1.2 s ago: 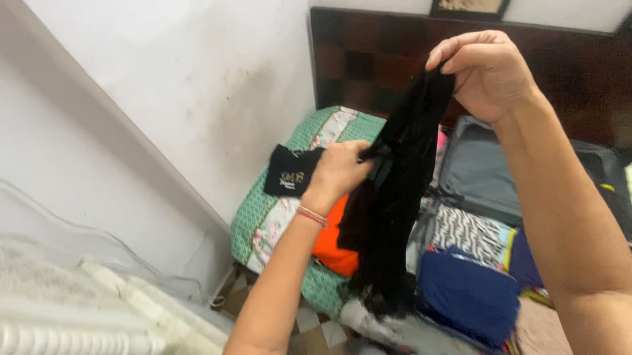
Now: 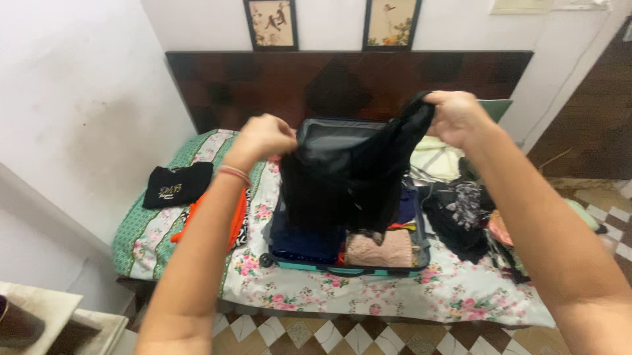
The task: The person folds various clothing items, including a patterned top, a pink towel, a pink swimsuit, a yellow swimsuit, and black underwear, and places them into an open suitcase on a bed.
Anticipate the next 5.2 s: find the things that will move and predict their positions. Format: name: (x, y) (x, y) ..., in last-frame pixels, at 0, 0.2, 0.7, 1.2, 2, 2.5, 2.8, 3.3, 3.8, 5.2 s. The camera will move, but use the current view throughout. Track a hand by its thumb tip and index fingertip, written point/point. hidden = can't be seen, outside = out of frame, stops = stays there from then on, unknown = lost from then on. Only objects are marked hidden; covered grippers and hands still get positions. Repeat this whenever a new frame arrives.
black lace-trimmed shorts: (351, 177) (396, 188) (390, 194) (373, 170) (354, 152) (363, 169) (364, 199) (363, 200) (375, 198) (504, 105)
left hand: (291, 144)/(290, 142) (385, 161)/(375, 131) (318, 133)/(320, 132) (289, 111)/(298, 111) (266, 94)/(279, 71) (270, 99)/(276, 101) (308, 104)/(303, 116) (373, 136)/(378, 119) (372, 138)/(380, 126) (515, 47)/(528, 20)
right hand: (427, 94)/(420, 100) (393, 113)/(388, 111) (469, 134)/(455, 124) (480, 109)/(469, 100) (456, 94)/(451, 70) (480, 98)/(480, 98) (426, 104)/(425, 108) (394, 124)/(399, 85) (414, 153)/(418, 147) (478, 149)/(477, 136)

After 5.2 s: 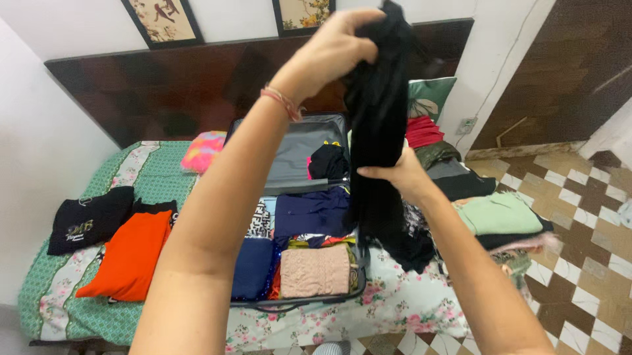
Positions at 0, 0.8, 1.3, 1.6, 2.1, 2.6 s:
black lace-trimmed shorts: (380, 123) (315, 140) (337, 152) (338, 167) (340, 172) (331, 167)
left hand: (375, 51)/(387, 11) (301, 110)/(331, 127) (328, 160)/(336, 165) (321, 150)/(332, 158) (326, 159)/(325, 159) (332, 182)/(331, 166)
right hand: (362, 175)/(364, 156) (304, 101)/(300, 98) (353, 94)/(340, 100) (359, 156)/(360, 158) (347, 167)/(348, 170) (332, 178)/(336, 163)

